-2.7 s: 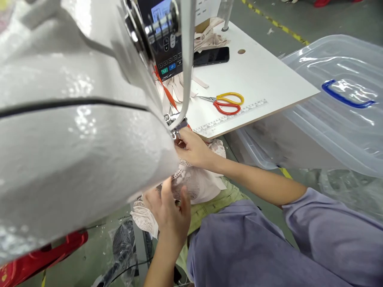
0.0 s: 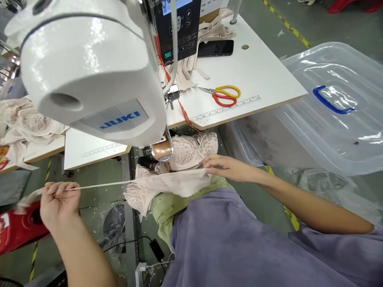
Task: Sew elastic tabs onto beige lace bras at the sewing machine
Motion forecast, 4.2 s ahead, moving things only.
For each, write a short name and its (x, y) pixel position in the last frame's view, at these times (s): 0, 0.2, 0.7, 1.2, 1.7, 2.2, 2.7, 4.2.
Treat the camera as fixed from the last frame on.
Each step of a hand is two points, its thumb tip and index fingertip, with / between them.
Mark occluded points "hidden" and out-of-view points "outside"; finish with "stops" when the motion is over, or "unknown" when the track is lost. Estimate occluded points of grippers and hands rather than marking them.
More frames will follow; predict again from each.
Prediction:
beige lace bra: (183, 171) (183, 166) (182, 162) (176, 171) (173, 166) (174, 163) (171, 162) (175, 161)
left hand: (53, 185)/(49, 188) (64, 187)/(60, 188) (175, 177)/(176, 185) (180, 184)/(179, 182) (161, 176)/(168, 174) (170, 184)/(172, 194) (164, 174)/(165, 169) (169, 178)/(171, 173)
right hand: (206, 171)/(204, 174) (208, 160)/(206, 160) (177, 170)/(175, 172) (182, 156)/(184, 159) (170, 177)/(171, 177) (180, 179)/(181, 179) (169, 177)/(164, 178) (185, 171)/(181, 169)

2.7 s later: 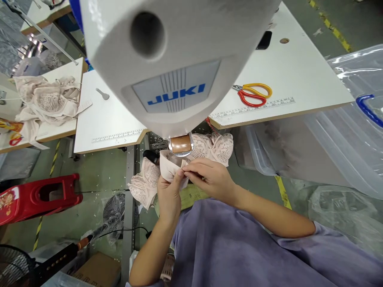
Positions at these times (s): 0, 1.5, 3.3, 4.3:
beige lace bra: (191, 157) (196, 157) (188, 152) (192, 147)
left hand: (183, 169)/(182, 164) (188, 175)/(189, 169) (186, 177)/(181, 150) (184, 161)/(186, 142)
right hand: (188, 173)/(182, 173) (207, 169)/(202, 166) (195, 142)/(196, 146) (195, 136)/(189, 137)

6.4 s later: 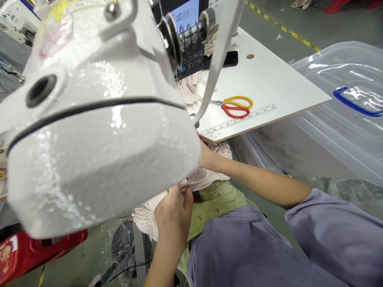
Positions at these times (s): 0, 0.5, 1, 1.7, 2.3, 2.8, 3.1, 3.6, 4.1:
beige lace bra: (197, 175) (196, 174) (201, 180) (203, 181) (199, 183) (203, 178) (196, 190) (194, 191) (188, 196)
red and yellow scissors: (233, 105) (233, 105) (233, 105) (233, 105) (233, 105) (232, 101) (248, 130) (214, 207) (218, 213)
left hand: (182, 189)/(172, 169) (181, 190)/(170, 171) (228, 218)/(198, 190) (193, 200)/(197, 213) (186, 201)/(192, 210) (180, 200)/(183, 210) (178, 206)/(183, 211) (181, 206)/(187, 215) (174, 206)/(176, 216)

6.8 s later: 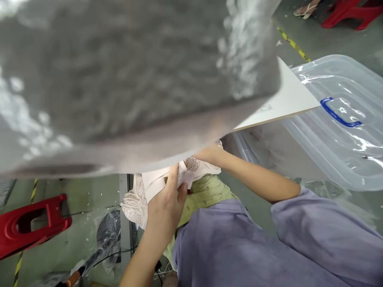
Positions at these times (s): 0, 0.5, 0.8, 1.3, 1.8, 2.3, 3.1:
beige lace bra: (183, 171) (192, 176) (189, 173) (186, 170) (191, 169) (199, 161) (232, 181)
left hand: (183, 185)/(176, 162) (182, 184)/(174, 163) (182, 185)/(174, 164) (185, 185)/(157, 163) (187, 184)/(160, 162) (188, 185)/(164, 160) (216, 220)/(215, 196)

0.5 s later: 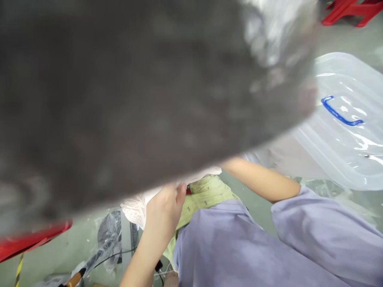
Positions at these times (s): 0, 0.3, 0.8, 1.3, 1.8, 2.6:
beige lace bra: (191, 177) (188, 174) (186, 172) (190, 170) (198, 162) (232, 183)
left hand: (182, 186)/(174, 165) (181, 186)/(174, 166) (185, 187)/(156, 165) (187, 186)/(159, 163) (188, 186)/(163, 162) (216, 223)/(215, 198)

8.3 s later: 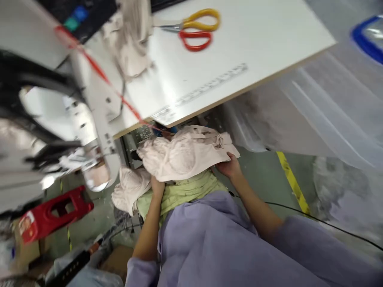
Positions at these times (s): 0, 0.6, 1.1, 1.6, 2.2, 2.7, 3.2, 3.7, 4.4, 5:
beige lace bra: (186, 154) (135, 192) (101, 259) (145, 206) (96, 205) (95, 223) (80, 238) (82, 232) (85, 231) (84, 230)
beige elastic tab: hidden hidden hidden hidden (96, 81) (82, 181) (67, 196) (69, 196) hidden hidden
left hand: (165, 171)/(161, 167) (108, 213)/(111, 214) (88, 246)/(104, 230) (134, 208)/(142, 214) (101, 222)/(112, 207) (76, 206)/(83, 185) (64, 211)/(81, 196) (65, 210)/(80, 193) (64, 200)/(77, 185) (63, 199)/(79, 185)
right hand: (224, 150)/(218, 153) (139, 191)/(144, 185) outside unknown

